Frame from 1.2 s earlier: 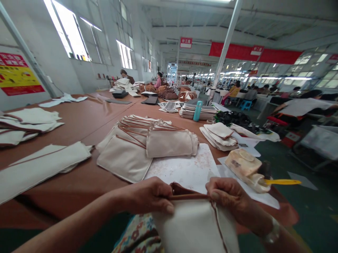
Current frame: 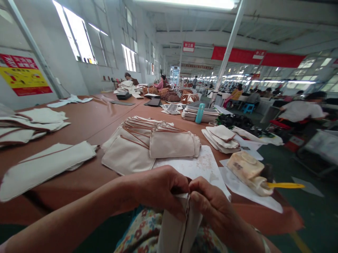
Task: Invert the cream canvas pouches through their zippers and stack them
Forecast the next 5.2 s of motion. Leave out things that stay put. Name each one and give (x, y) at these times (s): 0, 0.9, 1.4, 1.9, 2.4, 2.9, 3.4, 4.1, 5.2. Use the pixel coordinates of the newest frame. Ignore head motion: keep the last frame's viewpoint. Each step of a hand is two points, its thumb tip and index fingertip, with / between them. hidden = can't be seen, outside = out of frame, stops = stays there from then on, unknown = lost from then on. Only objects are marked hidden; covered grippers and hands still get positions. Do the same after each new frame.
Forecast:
cream canvas pouch with brown trim: (181, 225) (191, 218) (193, 219) (193, 220) (194, 223) (195, 222) (198, 227) (202, 231) (199, 230)
left hand: (191, 228)/(190, 211) (196, 200)/(186, 201) (191, 198)/(189, 199) (196, 198)/(191, 200) (189, 200)/(189, 204) (202, 190)/(186, 200) (201, 204)/(187, 209) (199, 206)/(194, 213) (190, 205)/(179, 207)
right hand: (195, 194)/(190, 200) (195, 193)/(195, 199) (196, 198)/(199, 203) (197, 195)/(200, 199) (194, 198)/(197, 201) (200, 200)/(199, 204) unknown

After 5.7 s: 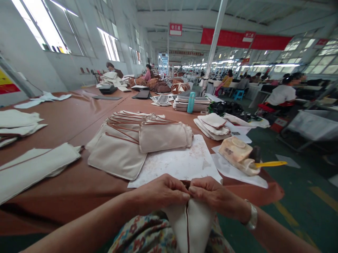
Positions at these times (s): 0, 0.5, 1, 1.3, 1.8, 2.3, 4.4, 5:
cream canvas pouch with brown trim: (189, 222) (186, 219) (187, 226) (185, 225) (184, 225) (188, 227) (208, 120) (208, 120)
cream canvas pouch with brown trim: (163, 137) (163, 137) (163, 137) (163, 137) (163, 137) (163, 137) hidden (162, 152)
left hand: (192, 200)/(191, 207) (189, 202)/(196, 204) (193, 213)/(195, 218) (190, 210)/(190, 216) (182, 215)/(186, 216) (190, 209)/(180, 215) unknown
right hand: (190, 188)/(199, 201) (201, 198)/(194, 200) (201, 205)/(196, 213) (205, 210)/(200, 215) (192, 201)/(196, 211) (192, 206)/(199, 208) (203, 136)/(202, 136) (181, 141)/(181, 138)

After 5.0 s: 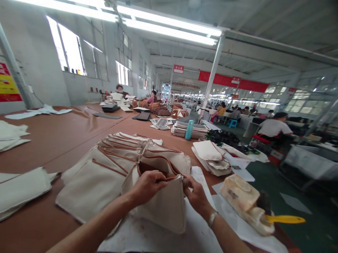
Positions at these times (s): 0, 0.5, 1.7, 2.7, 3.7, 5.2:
cream canvas pouch with brown trim: (157, 197) hidden outside outside outside outside
right hand: (182, 182)/(181, 176) (185, 190)/(181, 177) outside outside outside outside

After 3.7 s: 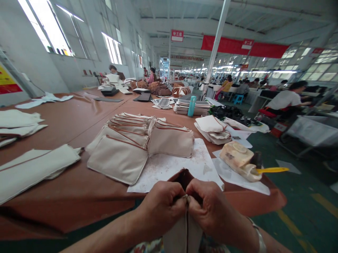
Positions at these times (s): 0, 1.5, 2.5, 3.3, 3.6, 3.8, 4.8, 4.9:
cream canvas pouch with brown trim: (185, 226) (180, 229) (180, 233) (181, 235) (183, 239) (184, 240) (182, 252) (180, 251)
left hand: (183, 202)/(182, 212) (181, 202)/(180, 190) (183, 212)/(181, 201) (185, 206)/(181, 193) (184, 210)/(182, 199) (187, 214)/(182, 202) (177, 217)/(180, 224) (178, 215)/(180, 222)
right hand: (191, 199)/(190, 204) (192, 203)/(189, 211) (190, 210)/(194, 215) (193, 209)/(195, 218) (196, 209)/(196, 218) (195, 211)/(198, 217) (193, 220)/(194, 225) (191, 218)/(194, 223)

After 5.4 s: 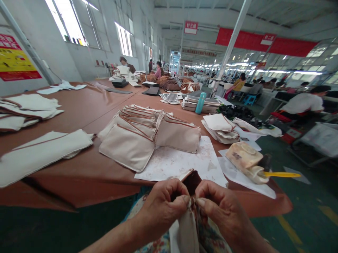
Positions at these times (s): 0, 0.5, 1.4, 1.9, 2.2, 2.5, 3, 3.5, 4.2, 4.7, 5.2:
cream canvas pouch with brown trim: (185, 226) (186, 230) (187, 229) (191, 233) (186, 236) (182, 240) (182, 240) (182, 242) (181, 240) (187, 243) (187, 242)
left hand: (186, 200)/(187, 205) (188, 202)/(190, 208) (187, 204)/(189, 210) (187, 211)/(195, 213) (181, 208)/(185, 216) (175, 211)/(178, 216) (175, 215)/(177, 218) (176, 223)/(179, 224) (188, 212)/(184, 219) (184, 222)/(187, 225) (190, 220)/(189, 224)
right hand: (197, 201)/(200, 209) (197, 205)/(198, 213) (197, 209)/(198, 214) (192, 203)/(196, 208) (192, 206)/(193, 213) (189, 213)/(188, 218) (184, 213)/(188, 217) (182, 216)/(189, 220) (189, 213)/(194, 223) (197, 218)/(198, 226) (195, 216)/(199, 224)

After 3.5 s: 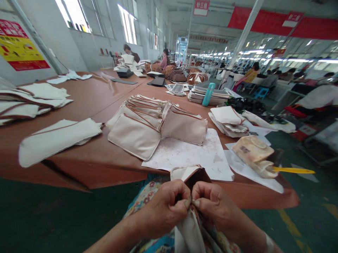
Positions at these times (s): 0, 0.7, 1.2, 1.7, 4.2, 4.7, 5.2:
cream canvas pouch with brown trim: (190, 223) (190, 222) (194, 225) (195, 224) hidden hidden (193, 239)
left hand: (184, 206)/(187, 208) (196, 198)/(191, 204) (192, 206)/(195, 209) (198, 205)/(196, 209) unknown
right hand: (190, 201)/(196, 205) (197, 198)/(202, 208) (205, 203)/(206, 211) (202, 202)/(207, 209) unknown

